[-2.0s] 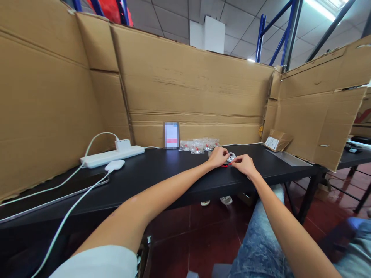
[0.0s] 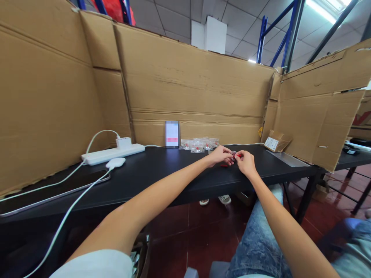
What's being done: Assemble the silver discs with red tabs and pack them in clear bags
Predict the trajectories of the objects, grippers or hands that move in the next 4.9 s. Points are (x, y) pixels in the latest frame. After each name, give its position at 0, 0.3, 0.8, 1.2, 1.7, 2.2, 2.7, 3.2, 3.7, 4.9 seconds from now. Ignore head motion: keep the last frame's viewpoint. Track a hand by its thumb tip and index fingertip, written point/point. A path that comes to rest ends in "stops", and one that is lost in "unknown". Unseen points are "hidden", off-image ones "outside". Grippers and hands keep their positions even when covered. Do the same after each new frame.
red loop tab: (235, 157) (234, 157) (232, 156) (231, 154) stops
left hand: (237, 157)/(236, 159) (236, 158)/(236, 159) (232, 157)/(231, 155) (231, 155)/(229, 154) (228, 155)/(227, 153) (226, 154)/(228, 151) (226, 156)/(229, 153) (227, 157)/(228, 153) (225, 156)/(226, 153) (227, 152)/(226, 151)
right hand: (237, 156)/(235, 157) (236, 156)/(234, 157) (233, 156)/(229, 156) (232, 155)/(228, 155) (231, 155)/(227, 154) (227, 155)/(226, 152) (227, 155)/(228, 153) (226, 155)/(228, 154) (225, 155)/(225, 153) (226, 157)/(226, 149)

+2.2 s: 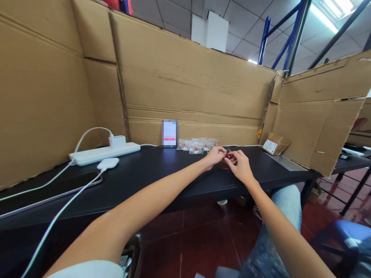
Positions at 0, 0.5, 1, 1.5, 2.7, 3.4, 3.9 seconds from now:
left hand: (227, 157)/(228, 155) (227, 160)/(229, 156) (227, 160)/(229, 156) (225, 159)/(227, 155) (228, 155)/(226, 154) (225, 154)/(225, 154) (221, 153)/(222, 154)

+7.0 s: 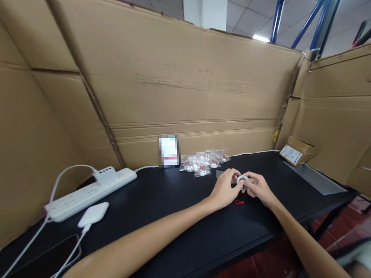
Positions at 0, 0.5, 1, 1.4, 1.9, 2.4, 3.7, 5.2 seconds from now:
silver disc: (242, 181) (240, 186) (240, 185) (240, 184) (238, 184) (235, 183) (227, 181) hidden
silver disc: (243, 181) (243, 181) (243, 181) (243, 181) (243, 181) (243, 181) (247, 184) (242, 197)
red loop tab: (241, 182) (240, 185) (240, 184) (240, 184) (238, 183) (236, 182) (226, 180) hidden
left hand: (243, 180)/(243, 176) (239, 186)/(241, 183) (240, 184)/(241, 182) (240, 184)/(241, 181) (238, 183)/(238, 181) (235, 181)/(237, 180) (228, 181)/(230, 181) (244, 197)/(239, 194)
right hand: (242, 180)/(241, 180) (240, 184)/(239, 183) (240, 183)/(239, 182) (241, 183)/(238, 182) (239, 184)/(239, 183) (248, 181)/(248, 181) (248, 181)/(249, 183) (247, 187)/(245, 190)

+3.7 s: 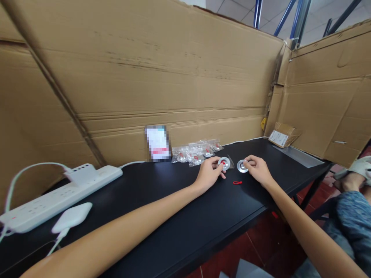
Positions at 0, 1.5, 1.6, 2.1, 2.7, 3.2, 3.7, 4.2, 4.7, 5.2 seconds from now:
silver disc: (224, 164) hidden hidden (230, 176) (230, 176) (230, 176) (229, 176) (228, 175) (227, 175) (227, 169)
silver disc: (242, 166) (239, 178) (240, 180) (232, 163) (235, 164) (236, 166) (238, 165) (236, 171) (241, 165) (233, 168)
red loop tab: (238, 183) hidden hidden (245, 163) (240, 164) (239, 167) (241, 168) (236, 171) (241, 166) (239, 161)
left hand: (225, 164)/(226, 164) (241, 177)/(237, 175) (240, 178)/(236, 175) (231, 164)/(230, 164) (235, 164)/(240, 167) (238, 166)/(240, 166) (236, 167)/(235, 169) (231, 167)/(234, 168) (228, 173)/(227, 171) (234, 161)/(235, 167)
right hand: (244, 163)/(244, 165) (243, 168)/(242, 170) (244, 166)/(242, 169) (244, 165)/(241, 163) (241, 165)/(237, 167) (241, 168)/(236, 169) (236, 171)/(235, 161) (237, 171)/(236, 169) (240, 165)/(241, 164) (235, 170)/(229, 163)

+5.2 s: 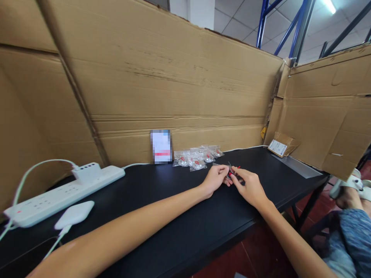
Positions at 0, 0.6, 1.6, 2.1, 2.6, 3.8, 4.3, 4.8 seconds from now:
silver disc: (227, 175) (231, 169) (232, 170) (236, 176) hidden (235, 180) (234, 177) (237, 171)
silver disc: (233, 174) (234, 169) (234, 170) (238, 176) hidden (236, 181) (235, 178) (237, 171)
red loop tab: (238, 168) (237, 168) (237, 170) (240, 175) (238, 176) (238, 183) (238, 181) (239, 174)
clear plastic bag: (218, 164) (218, 164) (218, 164) (218, 164) (218, 164) (218, 164) (218, 164) (226, 166)
left hand: (234, 167)/(235, 173) (233, 168)/(236, 167) (233, 169)/(237, 168) (237, 175)/(240, 171) (238, 175)/(240, 172) (239, 175)/(239, 173) (237, 171)/(241, 174) (230, 160)/(231, 168)
right hand: (234, 176)/(229, 169) (237, 174)/(232, 166) (240, 171)/(239, 167) (239, 176)/(239, 176) (240, 176)/(239, 178) (236, 185)/(233, 181) (237, 182)/(238, 180) (240, 174)/(241, 176)

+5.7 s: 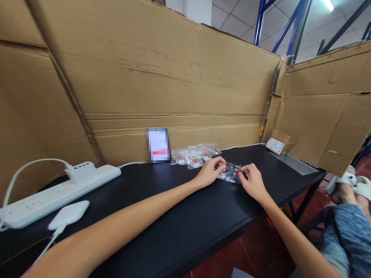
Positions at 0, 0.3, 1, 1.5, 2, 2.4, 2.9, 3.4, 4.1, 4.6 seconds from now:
silver disc: (238, 171) (241, 168) (240, 167) (242, 166) (234, 174) (233, 172) (228, 179) (235, 184) (238, 184) (237, 187)
silver disc: (238, 171) (241, 168) (240, 167) (242, 166) (234, 174) (233, 172) (228, 179) (235, 184) (238, 184) (237, 187)
red loop tab: (239, 172) (242, 170) (241, 170) (244, 168) (235, 176) (236, 174) (229, 179) (236, 183) (239, 183) (238, 185)
clear plastic bag: (228, 173) (229, 169) (229, 168) (229, 167) (227, 179) (229, 179) (229, 176) (233, 180) (237, 180) (237, 184)
left hand: (226, 166)/(227, 167) (225, 162)/(224, 162) (225, 164)/(225, 162) (225, 163)/(225, 161) (233, 177)/(235, 169) (235, 176)/(235, 170) (235, 171)/(232, 161) (233, 170)/(232, 166) (235, 172)/(233, 165) (235, 175)/(231, 182)
right hand: (240, 173)/(240, 172) (243, 169)/(245, 171) (241, 170)/(243, 170) (243, 168)/(244, 170) (236, 177)/(237, 176) (238, 174)/(237, 174) (242, 168)/(243, 163) (241, 171)/(240, 168) (237, 174)/(240, 171) (237, 177)/(238, 175)

